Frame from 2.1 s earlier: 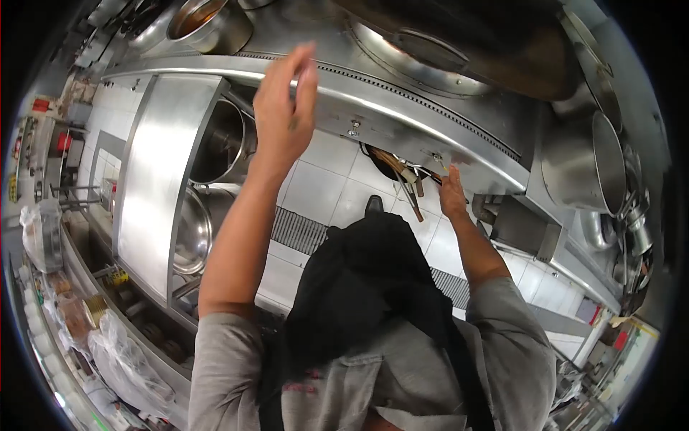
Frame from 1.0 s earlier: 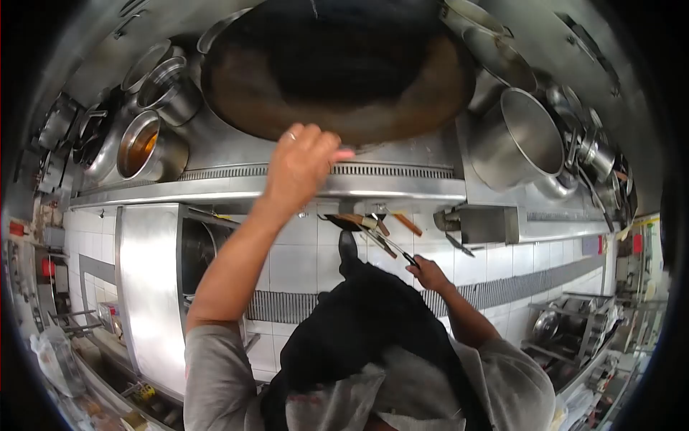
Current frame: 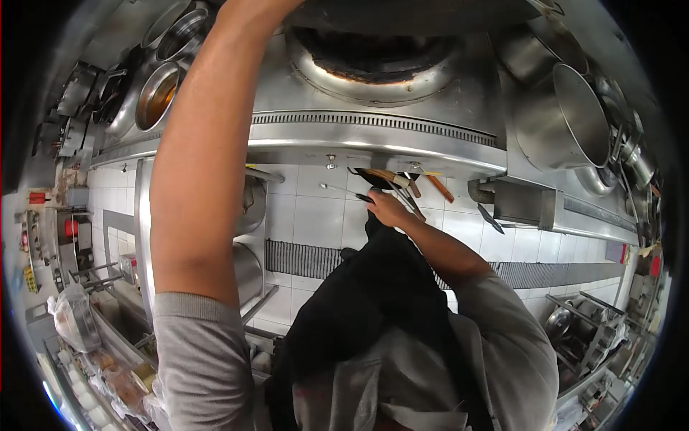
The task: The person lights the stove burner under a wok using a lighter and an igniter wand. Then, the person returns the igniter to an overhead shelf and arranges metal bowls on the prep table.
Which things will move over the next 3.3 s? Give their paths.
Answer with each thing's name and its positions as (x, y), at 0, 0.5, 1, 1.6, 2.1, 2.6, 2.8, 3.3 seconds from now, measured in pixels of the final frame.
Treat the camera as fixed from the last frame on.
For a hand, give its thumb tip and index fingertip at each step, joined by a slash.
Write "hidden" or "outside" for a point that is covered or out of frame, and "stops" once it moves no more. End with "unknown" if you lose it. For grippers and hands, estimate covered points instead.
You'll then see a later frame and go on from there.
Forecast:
large black wok: (404, 11) (411, 16) (412, 19) (414, 22) (418, 22) (416, 20) (415, 22) hidden
black-handled igniter wand: (355, 195) (327, 166) (334, 172) (341, 179) stops
right hand: (373, 210)/(378, 205) (332, 174)/(342, 173) unknown

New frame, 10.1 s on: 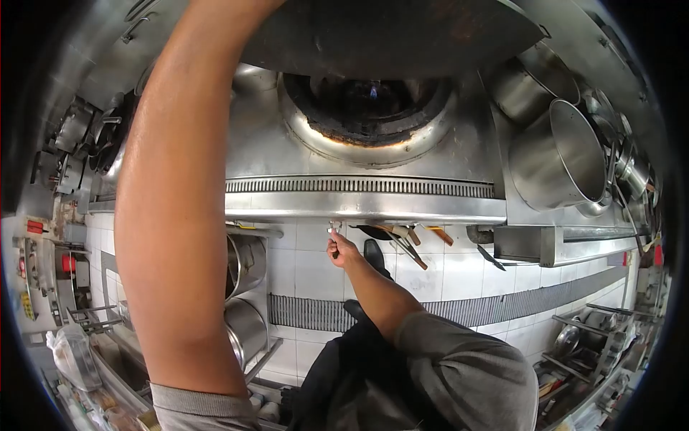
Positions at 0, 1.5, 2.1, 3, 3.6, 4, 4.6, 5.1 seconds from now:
large black wok: hidden (396, 37) (372, 46) (372, 65) (370, 61) (368, 61) (373, 67) (373, 67)
black-handled igniter wand: hidden (354, 247) (425, 238) (429, 238) (434, 241) (430, 242) (449, 269) (589, 217)
yellow gas valve lever: hidden hidden (424, 229) (424, 228) (429, 231) (429, 229) (438, 236) (431, 230)

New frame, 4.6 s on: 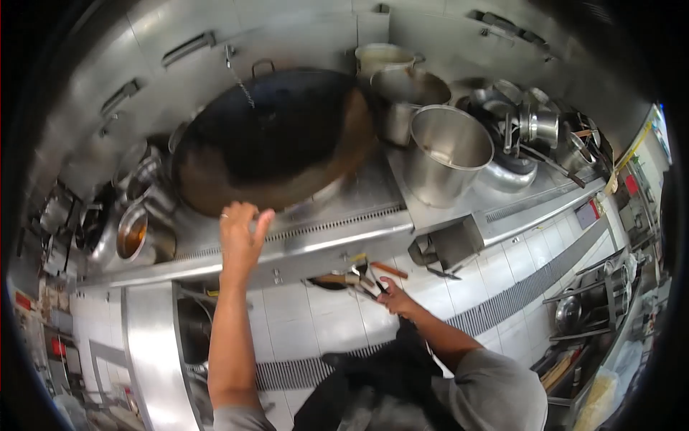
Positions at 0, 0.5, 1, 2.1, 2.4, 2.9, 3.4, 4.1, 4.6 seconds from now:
black-handled igniter wand: (377, 282) (464, 179) (457, 86) (454, 88) (482, 67) (442, 210) (391, 291) (376, 298) (373, 294)
left hand: (269, 216)/(255, 219) (360, 260)/(367, 265) (355, 256)/(358, 255) (361, 254)/(362, 256) (345, 267)/(347, 270) (265, 229)/(252, 213) (271, 181)/(264, 174) (247, 141)/(239, 135) (259, 174)/(250, 169)
right hand: (379, 296)/(379, 285) (468, 201)/(468, 198) (468, 102)/(464, 95) (460, 98)/(458, 94) (487, 86)/(484, 82) (439, 241)/(439, 232) (386, 313)/(388, 313) (372, 315)/(373, 313) (367, 310)/(368, 308)

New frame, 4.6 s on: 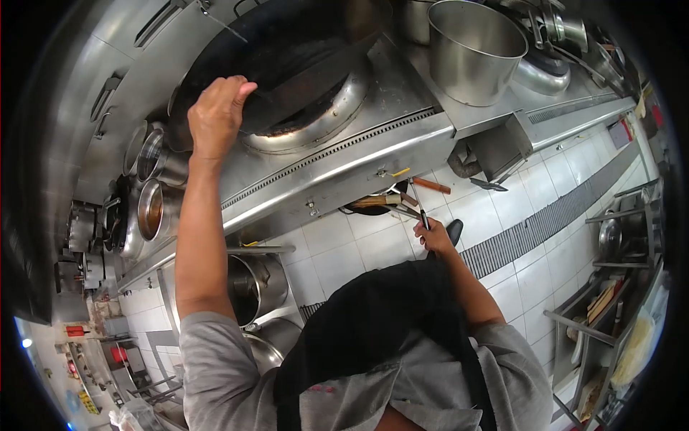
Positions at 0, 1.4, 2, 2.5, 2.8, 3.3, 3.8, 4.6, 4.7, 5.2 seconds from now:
black-handled igniter wand: (421, 211) (571, 227) (639, 218) (652, 213) (660, 222) hidden hidden hidden hidden hidden
left hand: (256, 85)/(245, 83) (435, 187)/(439, 170) (567, 236)/(568, 232) (583, 222)/(580, 220) (596, 209)/(594, 208) (568, 193)/(566, 193) (598, 183)/(596, 183) (618, 190)/(617, 188) (622, 191)/(621, 187) (610, 180)/(607, 180)
right hand: (417, 230)/(417, 228) (570, 240)/(567, 218) (642, 227)/(635, 218) (654, 221)/(649, 213) (660, 226)/(658, 219) unknown

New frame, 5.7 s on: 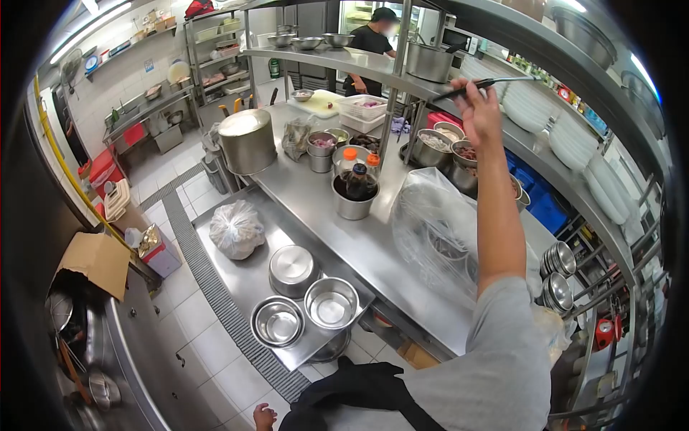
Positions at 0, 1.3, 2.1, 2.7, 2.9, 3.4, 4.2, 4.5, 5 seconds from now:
black-handled igniter wand: (481, 84) (448, 49) hidden hidden hidden hidden hidden hidden hidden
left hand: (268, 410)/(267, 406) (280, 404)/(280, 405) (252, 424)/(252, 417) (203, 411)/(204, 405) (195, 391)/(196, 385) (164, 323)/(168, 318) (172, 294)/(177, 291) (172, 285)/(176, 283) (176, 275)/(181, 274)
right hand: (470, 84)/(470, 80) (444, 51)/(453, 45) (336, 99)/(318, 94) (131, 209)/(138, 210) (147, 197)/(152, 198) (153, 202)/(155, 198) (200, 256)/(207, 255) (236, 260)/(242, 261) (304, 308)/(308, 311)

